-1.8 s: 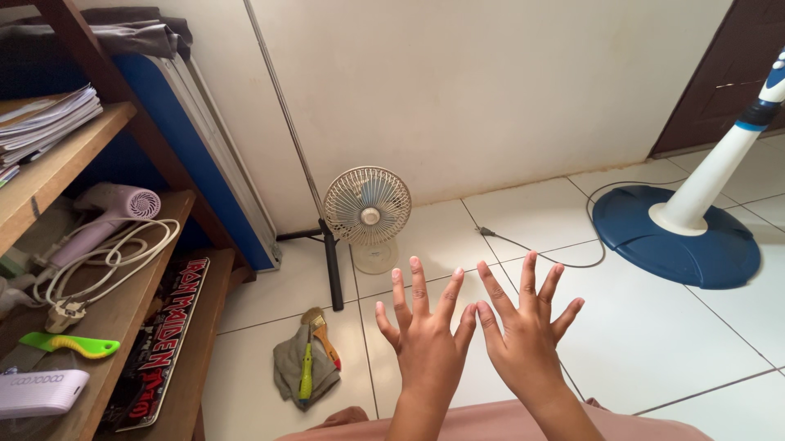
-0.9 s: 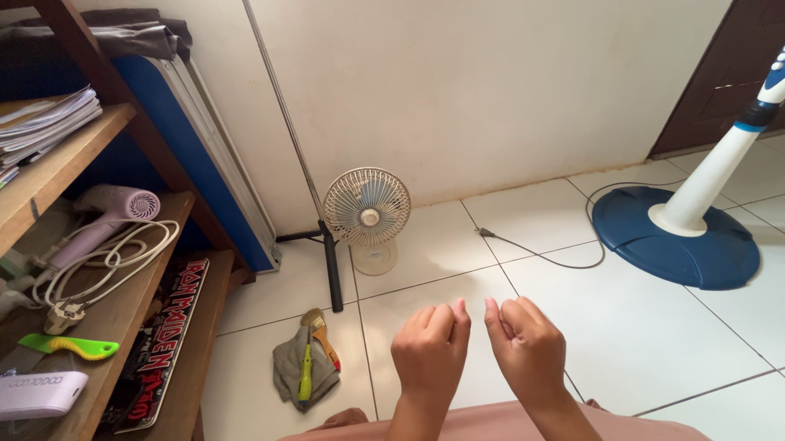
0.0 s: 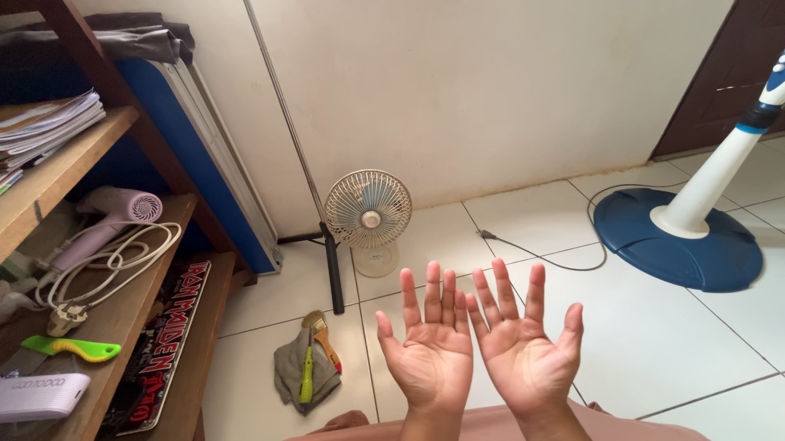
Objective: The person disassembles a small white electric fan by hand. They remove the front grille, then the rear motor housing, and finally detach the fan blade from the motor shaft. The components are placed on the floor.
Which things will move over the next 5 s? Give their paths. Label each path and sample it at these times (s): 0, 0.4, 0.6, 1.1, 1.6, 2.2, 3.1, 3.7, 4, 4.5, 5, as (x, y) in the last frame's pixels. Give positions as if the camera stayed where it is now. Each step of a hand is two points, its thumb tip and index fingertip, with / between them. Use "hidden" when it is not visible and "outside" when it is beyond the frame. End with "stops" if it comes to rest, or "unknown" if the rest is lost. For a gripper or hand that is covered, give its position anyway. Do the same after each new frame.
left hand: (378, 312)/(408, 272) (390, 311)/(411, 281) (404, 299)/(417, 339) (410, 299)/(424, 340) (422, 302)/(439, 281) (435, 322)/(433, 284) (448, 329)/(454, 333) (465, 309)/(455, 318) (470, 314)/(458, 275) (465, 310)/(445, 289) (461, 313)/(456, 332)
right hand: (582, 302)/(539, 266) (575, 303)/(530, 270) (546, 293)/(534, 332) (514, 298)/(530, 334) (546, 295)/(501, 287) (515, 322)/(528, 259) (489, 327)/(496, 341) (482, 308)/(478, 313) (466, 317)/(471, 277) (476, 306)/(484, 295) (471, 318)/(487, 335)

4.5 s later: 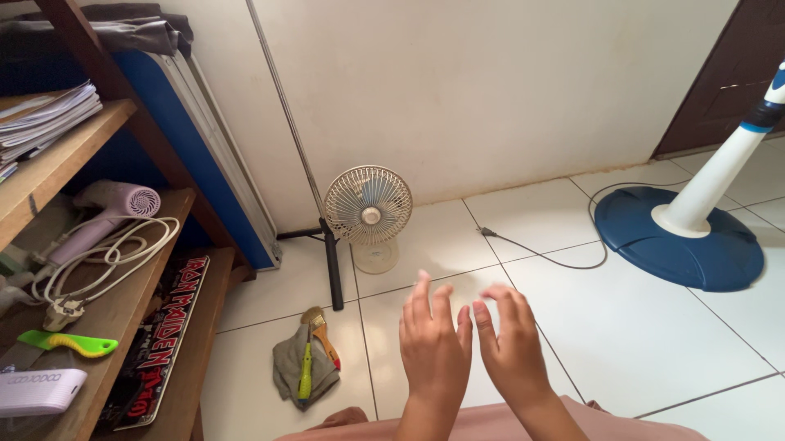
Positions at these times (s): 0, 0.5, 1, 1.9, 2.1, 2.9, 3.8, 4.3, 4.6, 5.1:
small white electric fan: (369, 217) (369, 217) (369, 217) (369, 217) (385, 203) (387, 210) (425, 255) (437, 264) (450, 262) (456, 258)
left hand: (466, 310)/(446, 289) (462, 313)/(456, 333) (434, 298)/(423, 303) (402, 249)/(344, 232) (400, 247)/(343, 232) (406, 246)/(352, 232) (436, 285)/(379, 271) (462, 317)/(419, 297) (475, 335)/(454, 301) (433, 319)/(435, 306)
right hand: (477, 307)/(485, 295) (472, 318)/(488, 335) (434, 301)/(447, 308) (401, 255)/(439, 211) (399, 249)/(449, 204) (404, 247)/(448, 211) (441, 282)/(484, 254) (473, 280)/(488, 245) (501, 267)/(497, 260) (463, 295)/(502, 257)

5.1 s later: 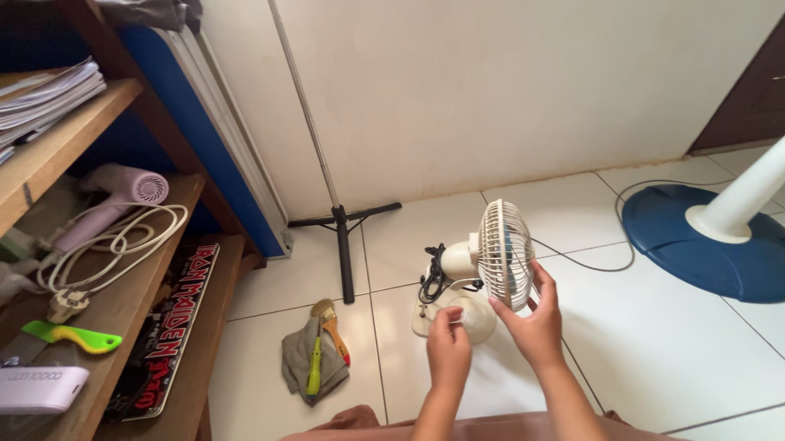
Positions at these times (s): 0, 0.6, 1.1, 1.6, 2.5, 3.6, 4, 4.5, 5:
black power cord with plug: (433, 276) (429, 271) (428, 267) (406, 277) (415, 296) stops
left hand: (456, 323)/(458, 309) (446, 291)/(426, 285) (430, 273)/(435, 282) (424, 301)/(414, 285) (429, 305)/(424, 298) (426, 309)/(425, 298) (428, 307)/(422, 298) (430, 303)/(419, 291) (431, 304)/(433, 296)
right hand: (492, 301)/(535, 262) (493, 303)/(533, 265) (493, 303)/(532, 265) (444, 317)/(443, 298) (448, 311)/(450, 284) (443, 298)/(451, 301) (436, 303)/(446, 307) (439, 302)/(445, 301) (442, 308)/(446, 296)

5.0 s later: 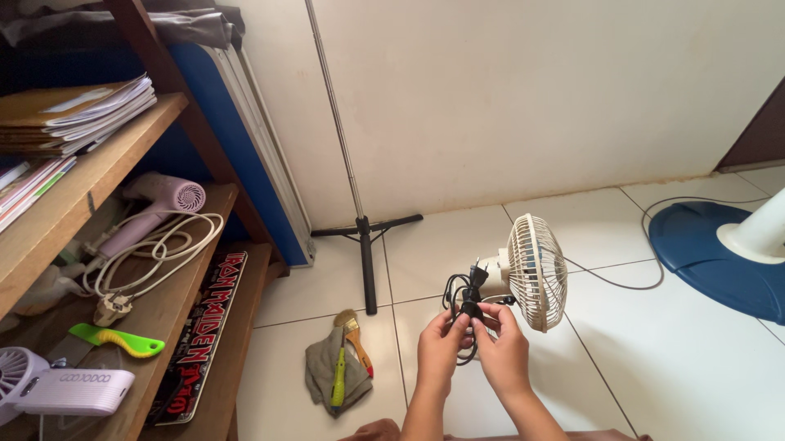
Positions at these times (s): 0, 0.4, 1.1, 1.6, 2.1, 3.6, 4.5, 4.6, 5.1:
left hand: (463, 316)/(465, 309) (463, 323)/(460, 303) (461, 334)/(458, 301) (461, 331)/(457, 301) (459, 315)/(448, 298) (465, 321)/(464, 315) (477, 333)/(464, 320) (475, 330)/(463, 319) (470, 334)/(460, 328)
right hand: (476, 321)/(479, 309) (468, 325)/(474, 303) (467, 333)/(475, 303) (468, 336)/(474, 303) (472, 327)/(477, 301) (479, 302)/(487, 305) (485, 309)/(499, 292) (486, 308)/(491, 297) (495, 305)/(488, 299)

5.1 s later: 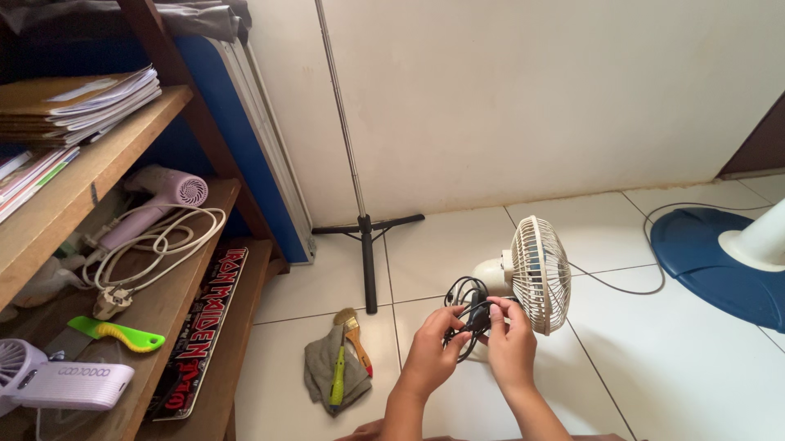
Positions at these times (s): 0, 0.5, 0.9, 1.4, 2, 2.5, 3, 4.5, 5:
small white electric fan: (521, 279) (521, 279) (521, 279) (521, 279) (521, 279) (519, 279) (518, 303) stops
black power cord with plug: (470, 312) (459, 314) (453, 315) (428, 314) (409, 377) stops
left hand: (468, 334)/(458, 328) (437, 314)/(437, 308) (450, 311)/(439, 307) (451, 321)/(415, 311) (437, 324)/(429, 311) (493, 329)/(494, 323) (502, 320)/(502, 331) (494, 326)/(504, 340) (493, 324)/(501, 337)
right hand: (494, 306)/(487, 300) (488, 310)/(483, 303) (478, 326)/(473, 306) (465, 341)/(464, 308) (475, 338)/(465, 317) (515, 308)/(569, 264) (508, 332)/(564, 293) (506, 338)/(562, 306) (506, 339)/(561, 306)

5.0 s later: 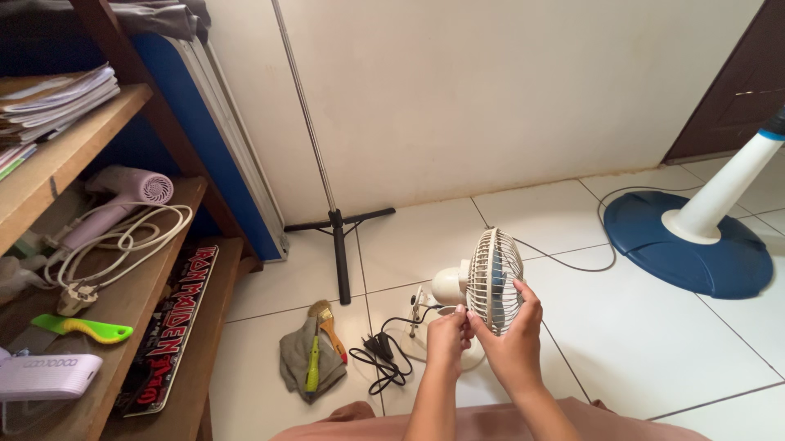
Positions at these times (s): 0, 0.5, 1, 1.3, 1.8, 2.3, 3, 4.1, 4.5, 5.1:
small white electric fan: (480, 288) (478, 289) (478, 288) (479, 287) (480, 288) (478, 288) (479, 288) (479, 288) (478, 288) (458, 292)
left hand: (462, 306)/(469, 318) (466, 312)/(466, 319) (465, 311)/(465, 322) (467, 310)/(464, 324) (464, 308)/(468, 320) (460, 306)/(461, 323) (460, 306)/(469, 321) (459, 306)/(467, 322) (458, 308)/(464, 321) (439, 322)/(451, 328)
right hand: (471, 316)/(519, 283) (470, 317)/(519, 284) (470, 317)/(519, 282) (474, 315)/(522, 281) (477, 316)/(525, 284) (471, 317)/(517, 283) (473, 318)/(520, 286) (472, 319)/(517, 287) (471, 318)/(518, 288) (457, 320)/(498, 283)

